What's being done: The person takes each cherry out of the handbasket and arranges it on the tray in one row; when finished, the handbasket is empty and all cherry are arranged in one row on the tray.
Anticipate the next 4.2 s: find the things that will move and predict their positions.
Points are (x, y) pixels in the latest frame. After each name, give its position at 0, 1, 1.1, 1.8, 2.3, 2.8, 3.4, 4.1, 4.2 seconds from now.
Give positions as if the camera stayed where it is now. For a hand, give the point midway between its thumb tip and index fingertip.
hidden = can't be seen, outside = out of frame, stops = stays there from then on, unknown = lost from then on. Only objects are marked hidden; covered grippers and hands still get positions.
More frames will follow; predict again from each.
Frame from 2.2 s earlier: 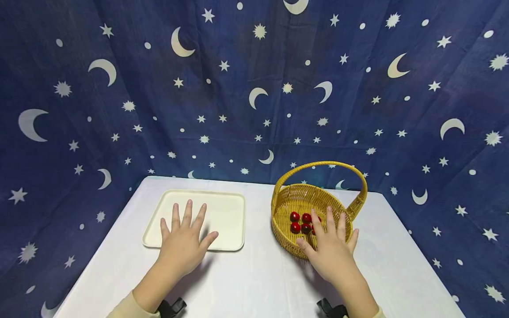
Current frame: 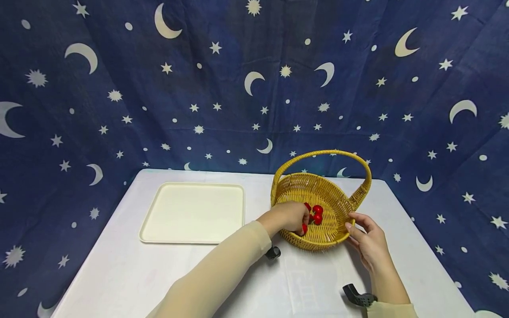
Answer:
red cherry: (305, 229) (251, 214) (237, 212) (166, 200) stops
left hand: (305, 232) (262, 218) unknown

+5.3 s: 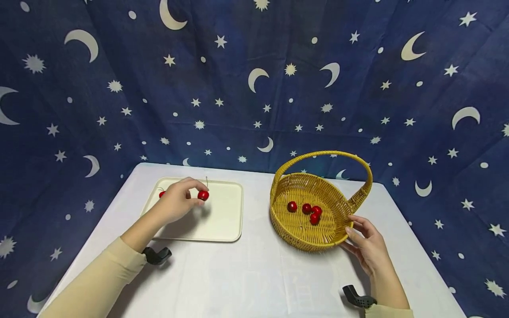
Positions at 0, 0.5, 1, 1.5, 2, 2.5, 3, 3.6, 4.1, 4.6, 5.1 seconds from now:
dark red cherry: (203, 195) (179, 192) stops
red cherry: (314, 219) (314, 219) (314, 219) (314, 219) (314, 219) (314, 219) (314, 219) (319, 230) (316, 232) (315, 231) (276, 206)
left hand: (207, 199) (182, 195) (180, 198) (188, 193) (248, 201) (304, 219) (316, 218) (319, 229) (320, 236) (317, 236) (279, 209)

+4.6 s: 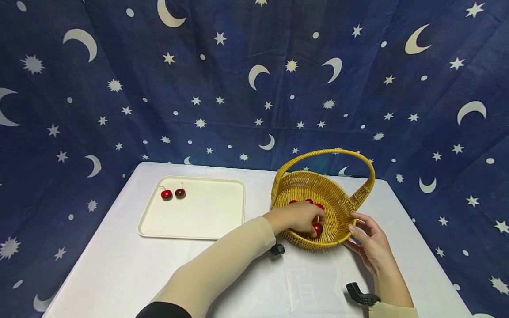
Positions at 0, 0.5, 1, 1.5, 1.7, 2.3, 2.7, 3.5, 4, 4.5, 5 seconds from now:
red cherry: (317, 229) (278, 205) (199, 189) (195, 195) stops
red cherry: (293, 202) (293, 202) (293, 202) (293, 202) (293, 202) (293, 202) (293, 202) (293, 202) (297, 208) (301, 214) (308, 214)
left hand: (320, 234) (281, 208) (203, 191) (196, 194) (193, 192) (183, 192) (202, 188) (305, 214) (307, 206) (301, 214) (310, 218)

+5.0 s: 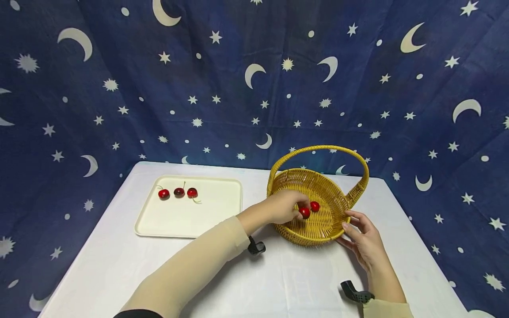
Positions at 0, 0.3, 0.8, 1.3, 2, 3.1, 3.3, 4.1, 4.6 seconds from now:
red cherry: (304, 213) (287, 214) (220, 191) (205, 191) stops
left hand: (307, 216) (290, 218) (222, 195) (206, 194) (206, 187) (306, 208) (310, 204) (305, 212) (305, 215)

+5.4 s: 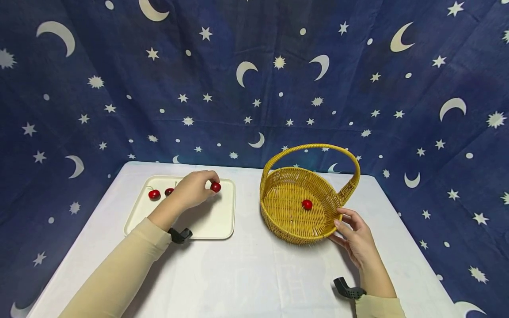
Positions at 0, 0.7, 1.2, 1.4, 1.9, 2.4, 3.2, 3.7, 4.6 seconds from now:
red cherry: (307, 205) (307, 205) (307, 205) (307, 205) (307, 205) (307, 205) (306, 205) (300, 206) (287, 208)
left hand: (218, 189) (209, 195) (207, 190) (209, 187) (254, 200) (300, 210) (310, 209) (301, 217) (296, 213)

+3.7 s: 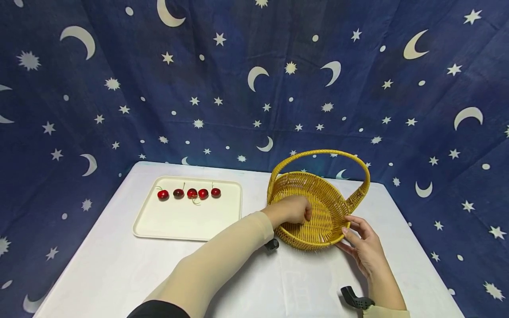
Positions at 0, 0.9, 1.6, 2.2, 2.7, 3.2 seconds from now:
red cherry: (308, 211) (294, 212) (239, 191) (231, 201) (231, 199) (228, 197)
left hand: (308, 223) (304, 218) (248, 194) (237, 206) (232, 200) (227, 194)

